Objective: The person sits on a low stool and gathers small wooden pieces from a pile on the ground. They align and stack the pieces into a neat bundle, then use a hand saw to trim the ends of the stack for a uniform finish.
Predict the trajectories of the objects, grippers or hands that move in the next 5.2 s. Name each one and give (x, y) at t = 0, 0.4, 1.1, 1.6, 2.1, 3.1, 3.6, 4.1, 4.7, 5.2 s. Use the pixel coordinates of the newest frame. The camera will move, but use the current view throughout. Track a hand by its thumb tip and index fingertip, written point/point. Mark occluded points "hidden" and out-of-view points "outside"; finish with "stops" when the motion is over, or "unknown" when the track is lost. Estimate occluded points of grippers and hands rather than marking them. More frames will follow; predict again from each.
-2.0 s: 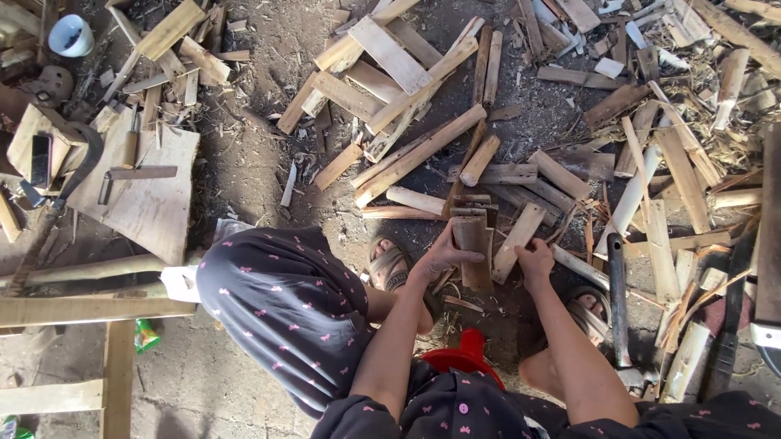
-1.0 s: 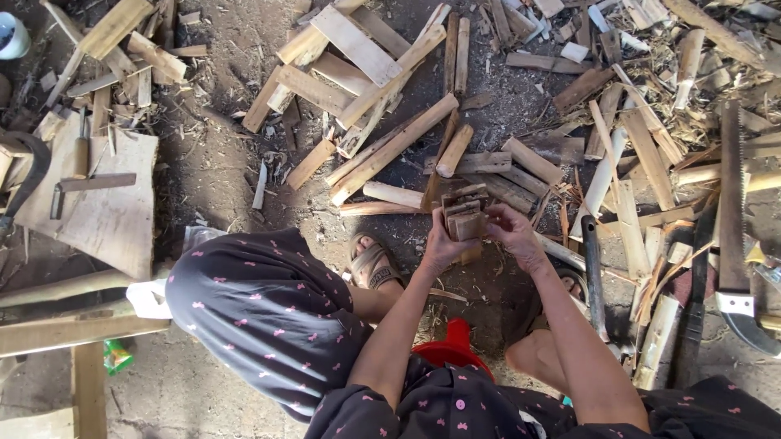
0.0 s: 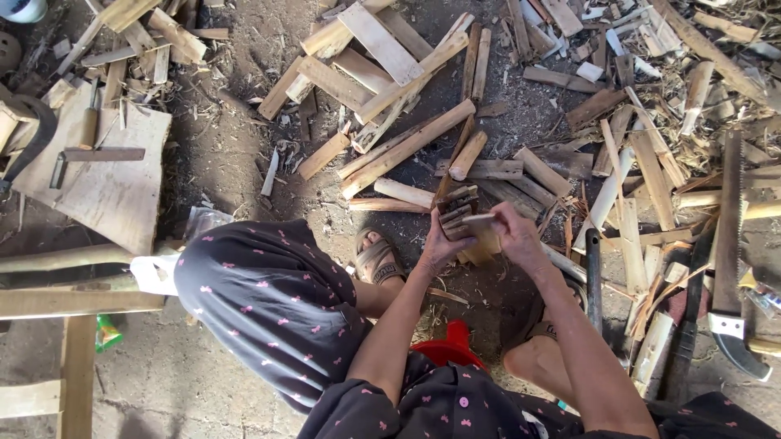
bundle of wooden slats: (459, 219) (460, 223) (494, 221) (491, 218) (494, 231) (489, 223) (530, 211) (536, 200) (519, 207) (513, 200)
wide pale wooden slat: (481, 229) (528, 155) (287, 174) stops
yellowish slat with nail holes: hidden hidden hidden hidden hidden hidden (518, 198) (528, 184) hidden hidden
left hand: (488, 238)/(457, 202) (486, 239)/(462, 207) (504, 246)/(487, 200) (496, 246)/(480, 192) (499, 247)/(482, 207) (488, 237)/(477, 199) (535, 222)/(515, 192) (521, 206)/(542, 178) (506, 221)/(531, 169) (504, 222)/(515, 174)
right hand: (491, 221)/(486, 214) (583, 159)/(591, 154) (520, 201)/(502, 203) (525, 197)/(497, 193) (524, 208)/(500, 206) (508, 203)/(493, 203) (556, 184)/(526, 187) (567, 179)/(537, 182) (565, 210)/(544, 205) (591, 235)/(571, 226)

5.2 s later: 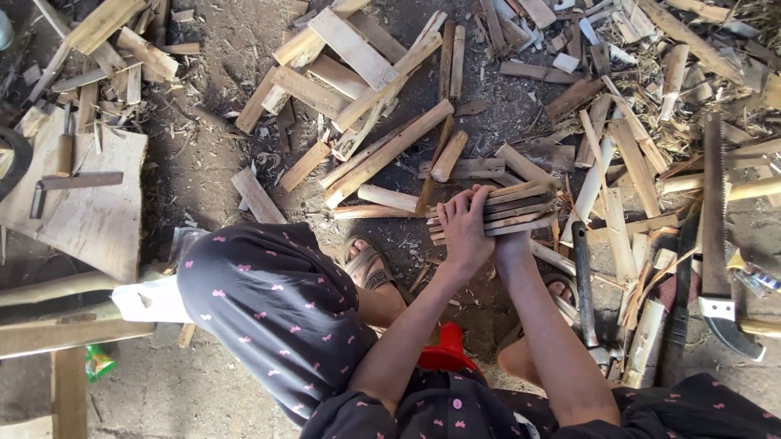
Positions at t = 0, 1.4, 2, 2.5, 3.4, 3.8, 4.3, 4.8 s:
bundle of wooden slats: (493, 212) (481, 227) (478, 227) (472, 228) (478, 226) stops
left hand: (486, 235)/(492, 187) (486, 246)/(471, 207) stops
right hand: (571, 243)/(552, 234) (510, 207)/(488, 198) (503, 207)/(496, 202) (490, 200)/(488, 206) (489, 217)/(485, 200) (490, 223)/(481, 203) (485, 230)/(476, 204) (486, 226)/(486, 214)

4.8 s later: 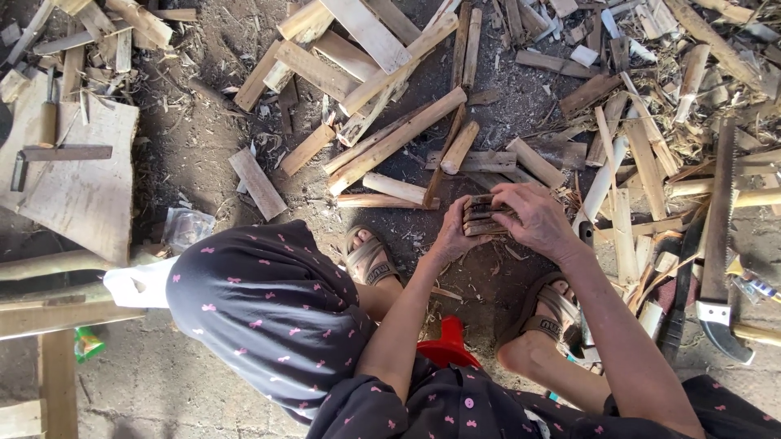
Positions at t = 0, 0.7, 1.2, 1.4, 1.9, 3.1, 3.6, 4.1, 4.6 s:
bundle of wooden slats: (484, 216) (484, 219) (483, 217) (491, 214) (548, 221) (482, 230) (483, 234) (483, 229) (480, 228)
left hand: (492, 241)/(472, 195) (493, 242)/(475, 197) (492, 245)/(474, 196) (492, 242)/(473, 194) (485, 238)/(481, 202) (473, 202)/(489, 203) (496, 202)/(504, 208) (514, 192)/(518, 199) (476, 183)/(481, 173)
right hand: (493, 217)/(494, 205) (488, 222)/(488, 197) (491, 216)/(492, 190) (507, 207)/(506, 181) (653, 237)/(662, 195) (497, 242)/(495, 219) (489, 248)/(490, 224) (491, 246)/(491, 223) (497, 238)/(497, 217)

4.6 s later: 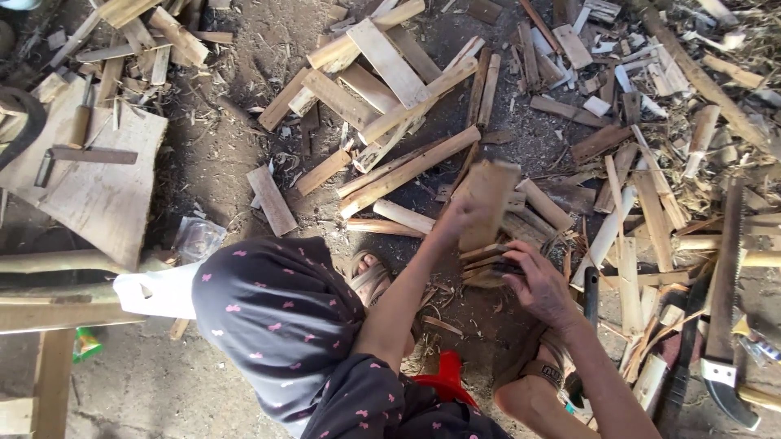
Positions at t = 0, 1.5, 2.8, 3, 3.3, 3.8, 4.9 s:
bundle of wooden slats: (487, 265) (500, 262) (486, 210) (495, 212) (507, 215) (482, 199) (548, 263)
yellowish slat with nail holes: (486, 205) (360, 218) stops
left hand: (485, 220)/(490, 210) (504, 282)/(493, 245) (461, 183)/(476, 194) (468, 187)/(481, 196) (471, 191)/(486, 200) (466, 173)/(452, 168) (575, 262)/(566, 187)
right hand: (503, 276)/(504, 256) (543, 255)/(511, 241) (609, 222)/(562, 201) (568, 236)/(554, 199) (520, 259)/(547, 199) (526, 273)/(552, 199) (559, 253)/(592, 192)

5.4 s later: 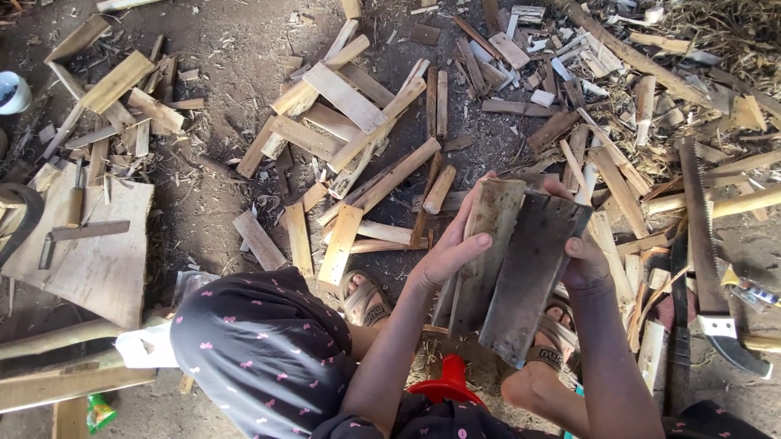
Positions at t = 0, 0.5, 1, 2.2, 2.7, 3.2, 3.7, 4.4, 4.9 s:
bundle of wooden slats: (512, 268) (496, 248) (473, 254) (469, 254) (480, 249) (470, 257) (495, 278) (468, 294) (475, 296)
left hand: (493, 237)/(487, 175) (515, 257)/(491, 206) (483, 280)/(470, 229) (477, 281)/(473, 238) (464, 278)/(471, 245) (445, 214)/(444, 188) (429, 210)/(440, 191) (420, 202)/(422, 197) (402, 214)/(402, 220)
right hand: (568, 247)/(550, 176) (487, 243)/(499, 195) (458, 268)/(474, 218) (450, 276)/(468, 223) (462, 261)/(481, 228) (444, 259)/(457, 233) (472, 249)/(494, 244) (439, 286)/(466, 271) (450, 281)/(475, 268)

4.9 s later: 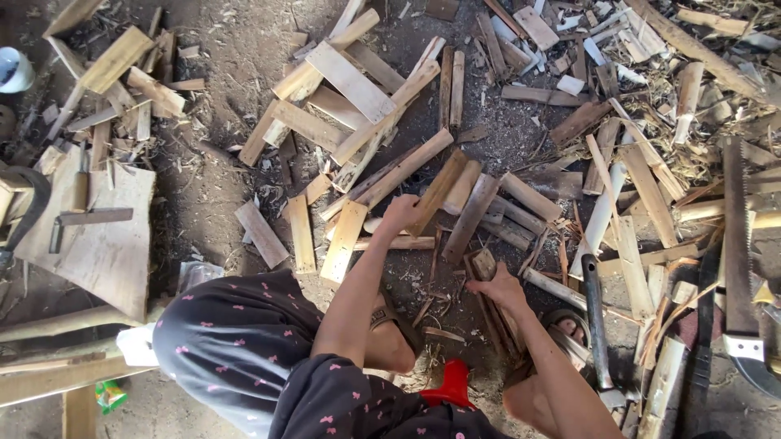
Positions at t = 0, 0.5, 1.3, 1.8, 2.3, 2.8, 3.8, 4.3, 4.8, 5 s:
bundle of wooden slats: (493, 299) (507, 286) (552, 260) (543, 281) (522, 251) (521, 250) (513, 336) (510, 309) stops
long dark brown slat: (437, 193) (466, 176) (487, 213) (470, 208) (503, 222) (521, 208) hidden hidden hidden hidden
left hand: (419, 207)/(418, 214) (432, 196)/(437, 194) (474, 247)/(474, 238) (466, 245)/(463, 230) (490, 241)/(498, 232) (522, 290)/(506, 235) (501, 312)/(517, 311) (512, 326)/(511, 293) (505, 327)/(494, 266) (504, 323)/(500, 272)
right hand: (467, 282)/(495, 267) (484, 252)/(517, 250) (552, 228)/(606, 240) (517, 250)/(572, 249) (492, 223)/(546, 221) (496, 242)/(537, 215) (501, 341)/(509, 312) (489, 321)/(510, 294) (492, 328)/(522, 276) (506, 324)/(525, 268)

